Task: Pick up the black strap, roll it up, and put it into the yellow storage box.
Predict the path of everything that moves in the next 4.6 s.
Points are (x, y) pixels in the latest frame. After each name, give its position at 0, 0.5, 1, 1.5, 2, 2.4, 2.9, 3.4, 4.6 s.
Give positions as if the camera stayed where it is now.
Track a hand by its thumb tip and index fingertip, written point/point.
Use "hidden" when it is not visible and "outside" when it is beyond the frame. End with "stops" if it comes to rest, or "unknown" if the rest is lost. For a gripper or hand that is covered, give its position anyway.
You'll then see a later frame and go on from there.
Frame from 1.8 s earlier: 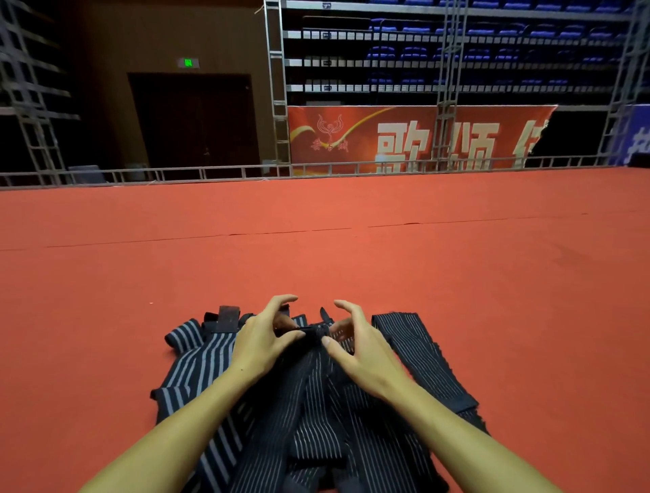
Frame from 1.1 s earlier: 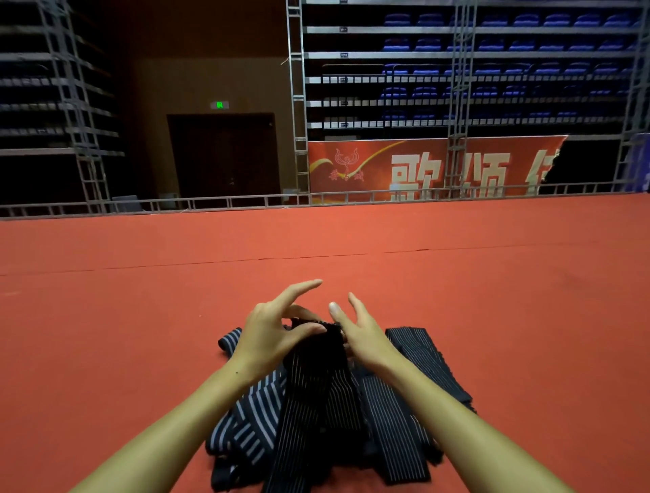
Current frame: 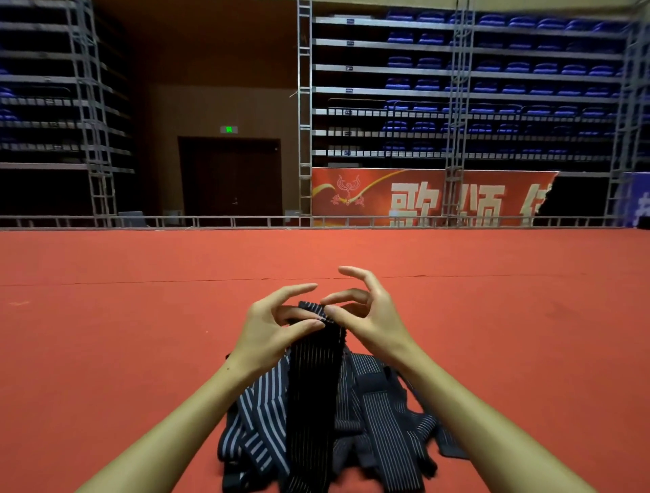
black pinstriped strap: (313, 391) (313, 391) (325, 381) (335, 375) (327, 366) (337, 363) (348, 380) (330, 377) (344, 384)
left hand: (319, 325)/(313, 284) (324, 327)/(315, 271) (334, 330)/(327, 279) (326, 295)/(320, 264) (341, 280)/(324, 235) (343, 294)/(324, 242) (348, 302)/(336, 250) (347, 288)/(337, 225) (328, 277)/(315, 242)
right hand: (328, 310)/(340, 270) (341, 308)/(348, 269) (354, 289)/(366, 262) (359, 286)/(368, 266) (343, 281)/(358, 256) (347, 286)/(360, 259) (365, 289)/(377, 266) (360, 277)/(371, 247) (364, 272)/(378, 223)

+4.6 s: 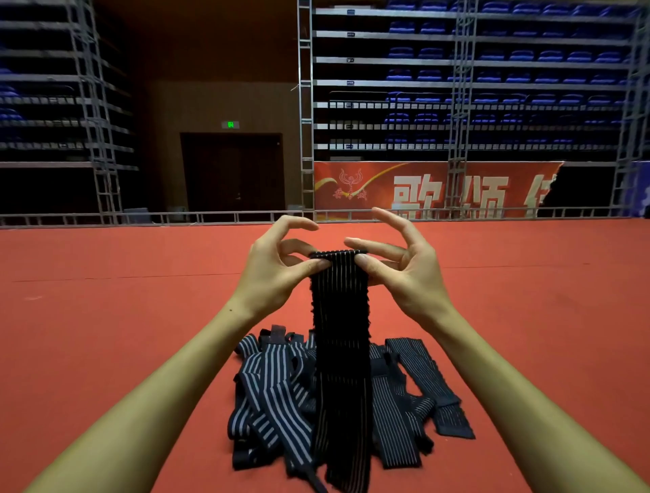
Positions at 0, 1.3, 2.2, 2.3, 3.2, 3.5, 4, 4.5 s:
black pinstriped strap: (342, 361) (345, 401) (330, 366) (322, 372) (333, 363) (334, 364) (331, 359) (327, 349)
left hand: (326, 264)/(314, 231) (332, 302)/(327, 283) (314, 292)/(319, 285) (312, 293)/(319, 285) (314, 294)/(315, 280) (319, 296)/(322, 280) (324, 294)/(322, 281) (326, 293)/(324, 276)
right hand: (360, 258)/(373, 212) (356, 302)/(352, 294) (341, 297)/(340, 286) (343, 294)/(341, 285) (351, 304)/(346, 279) (349, 289)/(344, 278) (356, 309)/(351, 289) (352, 296)/(361, 263)

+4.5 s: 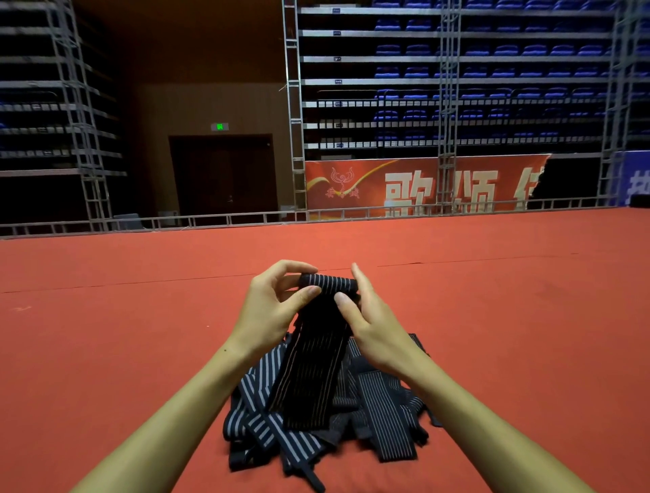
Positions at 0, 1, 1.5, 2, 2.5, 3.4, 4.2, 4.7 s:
black pinstriped strap: (317, 346) (327, 349) (336, 343) (326, 342) (327, 346) (323, 337) (328, 318) (325, 311)
left hand: (314, 290)/(312, 274) (330, 317)/(315, 274) (329, 305)/(324, 272) (315, 294)/(318, 275) (316, 293)/(317, 287) (315, 290)/(317, 288) (321, 303)/(317, 283) (320, 307)/(316, 277)
right hand: (340, 292)/(349, 259) (344, 286)/(338, 270) (350, 287)/(343, 272) (351, 308)/(343, 281) (351, 308)/(349, 290) (341, 313)/(343, 293) (348, 313)/(348, 291) (349, 305)/(352, 280)

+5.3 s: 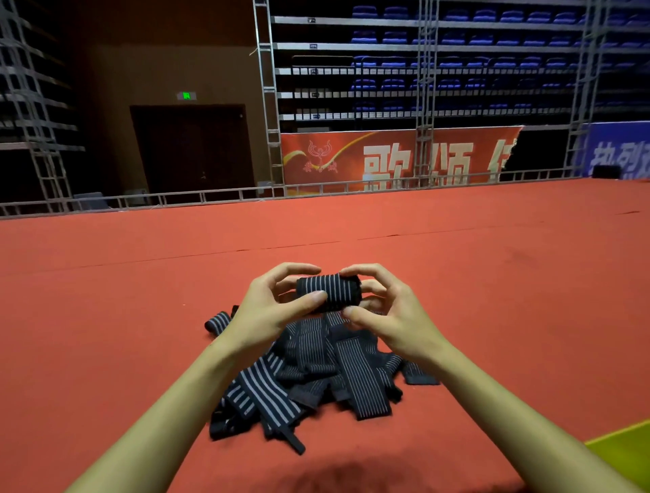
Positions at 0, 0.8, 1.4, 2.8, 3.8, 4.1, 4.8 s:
black pinstriped strap: (329, 292) (609, 384) outside outside hidden hidden hidden
black pinstriped strap: (355, 368) (355, 368) (355, 368) (355, 368) (355, 368) (355, 368) (339, 346)
left hand: (320, 296)/(318, 273) (599, 400)/(587, 367) outside (577, 415)/(571, 389) (322, 372)/(317, 354) (308, 352)/(297, 332) (318, 350)/(314, 330)
right hand: (347, 311)/(344, 277) (625, 409)/(628, 368) outside outside (350, 365)/(356, 336) (335, 336)/(340, 308) (338, 343)/(345, 308)

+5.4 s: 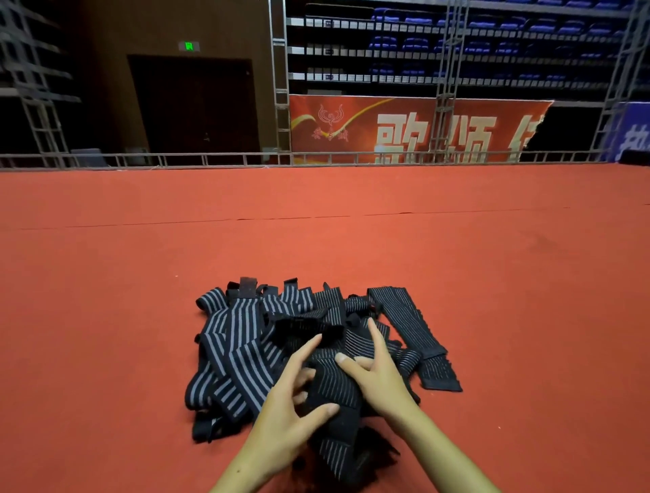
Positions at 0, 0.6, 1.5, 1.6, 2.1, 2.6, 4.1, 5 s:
black pinstriped strap: (335, 401) (321, 399) (319, 403) (320, 404) (322, 393) (315, 381) (329, 362) (323, 382)
left hand: (338, 404)/(323, 335) (315, 342)/(281, 292) (316, 346)/(279, 275) (315, 336)/(273, 273) (289, 298)/(262, 256) (307, 296)/(281, 250) (290, 211)/(289, 198) (302, 253)/(304, 266)
right hand: (338, 355)/(368, 315) (329, 355)/(358, 293) (327, 340)/(329, 329) (330, 340)/(333, 337) (338, 359)/(340, 355) (336, 307)/(337, 304) (351, 233)/(350, 221) (351, 273)/(342, 261)

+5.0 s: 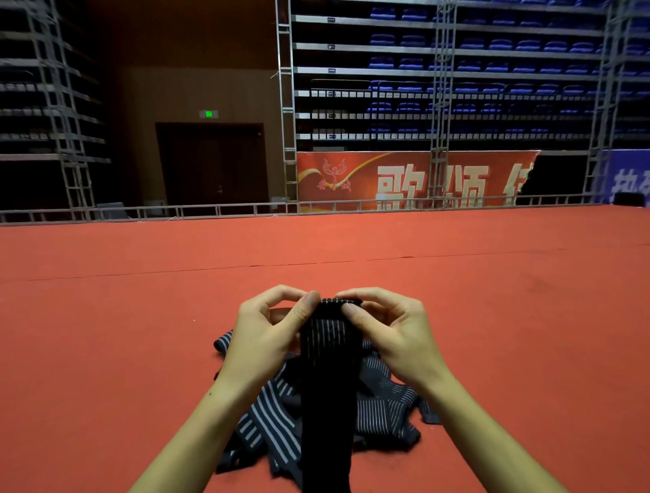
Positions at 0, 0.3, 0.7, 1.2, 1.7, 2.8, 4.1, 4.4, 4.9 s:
black pinstriped strap: (329, 391) (337, 391) (329, 392) (331, 388) (321, 388) (325, 381) (316, 399) (316, 376) (312, 395)
left hand: (313, 296)/(314, 305) (315, 301)/(317, 302) (310, 307)/(314, 300) (301, 300)/(301, 289) (307, 318)/(310, 298) (308, 325)/(304, 296) (299, 332)/(300, 300) (301, 316)/(303, 307) (299, 320)/(298, 297)
right hand: (348, 310)/(342, 302) (351, 312)/(342, 295) (354, 317)/(338, 298) (346, 306)/(337, 294) (336, 311)/(333, 296) (345, 309)/(338, 298) (339, 322)/(335, 306) (339, 326)/(340, 307) (338, 318)/(333, 308)

